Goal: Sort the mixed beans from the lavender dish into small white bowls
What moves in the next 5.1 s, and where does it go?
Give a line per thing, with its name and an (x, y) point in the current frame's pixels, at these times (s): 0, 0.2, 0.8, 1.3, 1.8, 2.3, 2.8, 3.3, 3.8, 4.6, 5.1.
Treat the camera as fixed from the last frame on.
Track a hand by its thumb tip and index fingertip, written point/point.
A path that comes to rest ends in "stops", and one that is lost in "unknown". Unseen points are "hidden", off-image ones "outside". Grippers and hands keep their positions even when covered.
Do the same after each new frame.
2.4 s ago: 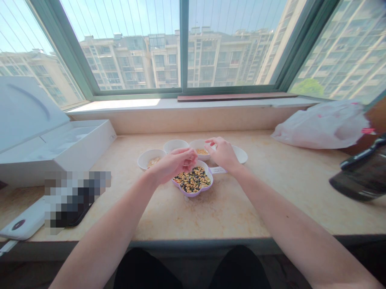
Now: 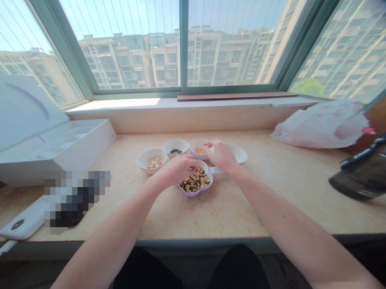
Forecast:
pinch of black beans: (195, 169) (189, 157) (176, 147) hidden hidden hidden hidden hidden hidden hidden hidden
pinch of yellow beans: hidden hidden hidden (185, 179) (185, 167) (203, 147) hidden hidden hidden hidden hidden
pinch of yellow beans: hidden hidden hidden hidden hidden hidden (196, 179) (196, 170) (193, 159) (191, 158) (203, 147)
left hand: (196, 173)/(197, 175) (190, 159)/(190, 162) (176, 149)/(177, 149) (174, 149)/(175, 150) (182, 157)/(183, 163) (195, 186)/(191, 185) (192, 181)/(194, 187) (190, 174)/(198, 178) (192, 163)/(197, 162) (190, 159)/(195, 147) (183, 182)/(182, 186)
right hand: (205, 148)/(203, 149) (200, 150)/(198, 151) (186, 188)/(188, 185) (185, 180)/(187, 185) (186, 171)/(183, 173) (203, 148)/(200, 149) (210, 144)/(205, 139) (209, 144)/(206, 141) (202, 146)/(200, 146) (188, 158)/(190, 162) (201, 146)/(200, 148)

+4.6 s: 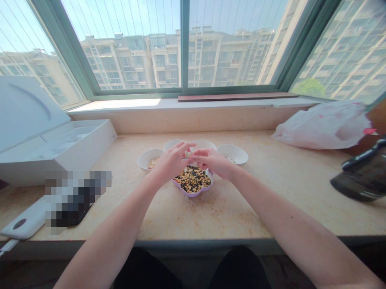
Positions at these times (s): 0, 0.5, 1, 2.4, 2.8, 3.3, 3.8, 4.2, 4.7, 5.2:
pinch of yellow beans: (191, 158) (204, 147) hidden hidden hidden hidden hidden hidden hidden hidden
pinch of yellow beans: hidden hidden (188, 181) (192, 157) (192, 158) (192, 158) (194, 152) (202, 146) hidden hidden
left hand: (191, 159)/(195, 147) (184, 183)/(183, 186) (184, 184)/(188, 187) (192, 158)/(189, 160) (191, 154)/(189, 158) (192, 155)/(189, 158) (182, 158)/(183, 156) (189, 187)/(191, 187) (192, 187)/(195, 187) (194, 180)/(194, 189)
right hand: (188, 158)/(190, 162) (202, 147)/(201, 149) (205, 146)/(204, 146) (202, 145)/(201, 144) (189, 158)/(187, 162) (189, 158)/(189, 162) (194, 152)/(191, 153) (202, 147)/(199, 148) (207, 147)/(203, 149) (206, 148)/(204, 146)

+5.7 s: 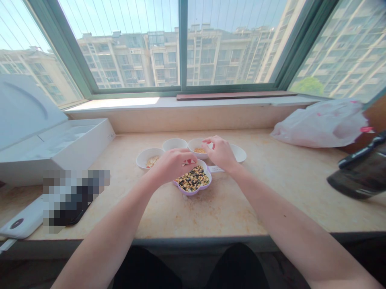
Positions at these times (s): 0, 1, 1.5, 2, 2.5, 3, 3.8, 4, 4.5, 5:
pinch of yellow beans: (194, 162) (189, 155) (199, 146) hidden hidden hidden hidden hidden hidden hidden
pinch of yellow beans: hidden hidden hidden hidden (196, 177) (191, 159) (191, 154) (198, 148) hidden hidden
left hand: (194, 164)/(194, 167) (186, 155)/(188, 137) (195, 187)/(198, 178) (195, 180)/(195, 186) (196, 180)/(196, 183) (192, 162)/(188, 163) (190, 160)/(190, 152) (192, 173)/(195, 169) (190, 176)/(194, 180) (191, 175)/(192, 182)
right hand: (203, 145)/(201, 144) (187, 156)/(188, 157) (199, 147)/(196, 146) (203, 146)/(202, 144) (203, 146)/(202, 145) (199, 145)/(198, 146) (189, 153)/(191, 156) (199, 149)/(196, 150) (202, 147)/(198, 145) (200, 149)/(198, 146)

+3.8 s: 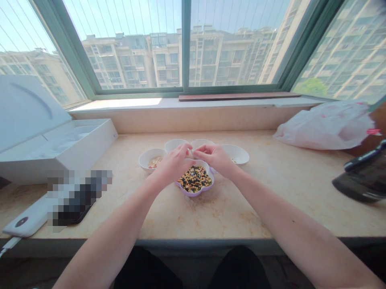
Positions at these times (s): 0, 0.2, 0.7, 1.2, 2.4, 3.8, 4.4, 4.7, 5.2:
pinch of yellow beans: (193, 155) (200, 149) hidden hidden hidden hidden hidden hidden hidden
pinch of black beans: hidden hidden hidden (195, 176) (178, 149) hidden hidden hidden hidden
left hand: (192, 161)/(193, 153) (194, 174)/(197, 170) (192, 177)/(196, 181) (193, 176)/(194, 183) (178, 148)/(179, 151) (184, 151)/(189, 151) (193, 152)/(195, 153) (184, 150)/(185, 153) (175, 148)/(176, 150)
right hand: (192, 154)/(193, 157) (201, 150)/(198, 151) (204, 148)/(201, 146) (202, 150)/(200, 147) (185, 181)/(185, 177) (188, 158)/(189, 167) (198, 142)/(191, 156) (187, 173)/(188, 171) (188, 182)/(190, 181)

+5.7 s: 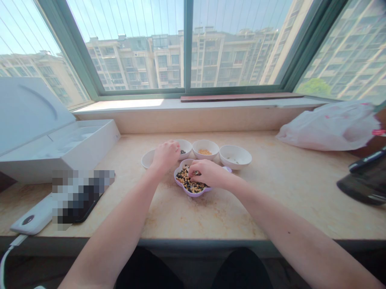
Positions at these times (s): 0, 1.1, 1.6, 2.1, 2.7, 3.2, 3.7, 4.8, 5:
pinch of yellow beans: hidden hidden hidden (198, 177) (196, 160) (192, 151) (196, 154) (210, 145) hidden
left hand: (178, 149)/(178, 150) (194, 179)/(196, 180) (195, 179)/(196, 184) (197, 179)/(199, 183) (198, 162)/(197, 166) (195, 144)/(195, 152) (198, 152)/(198, 162) (194, 174)/(196, 179) (195, 173)/(194, 179)
right hand: (191, 179)/(190, 181) (203, 151)/(199, 150) (208, 148)/(203, 146) (205, 150)/(202, 148) (205, 151)/(201, 149) (193, 154)/(192, 148) (196, 153)/(195, 155) (210, 145)/(208, 147) (207, 147)/(205, 149)

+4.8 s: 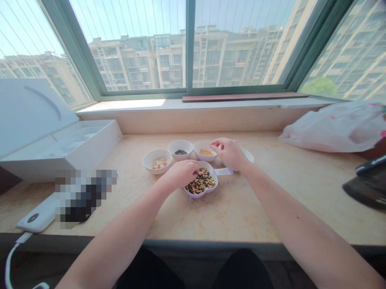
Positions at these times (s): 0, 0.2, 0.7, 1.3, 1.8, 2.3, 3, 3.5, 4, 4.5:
pinch of yellow beans: hidden (196, 173) (196, 164) (196, 159) (193, 165) (189, 163) (198, 156) (206, 147) hidden hidden
left hand: (195, 174)/(197, 180) (195, 173)/(195, 179) (196, 164)/(194, 170) (200, 159)/(197, 164) (194, 170)/(194, 173) (186, 166)/(188, 171) (196, 157)/(196, 160) (199, 173)/(201, 170) (202, 183)/(205, 183) (203, 180)/(205, 185)
right hand: (211, 145)/(209, 147) (208, 147)/(206, 149) (206, 148)/(204, 148) (204, 150)/(202, 149) (204, 151)/(201, 150) (202, 153)/(200, 152) (195, 157)/(195, 162) (205, 149)/(204, 151) (211, 147)/(207, 147) (209, 147)/(207, 146)

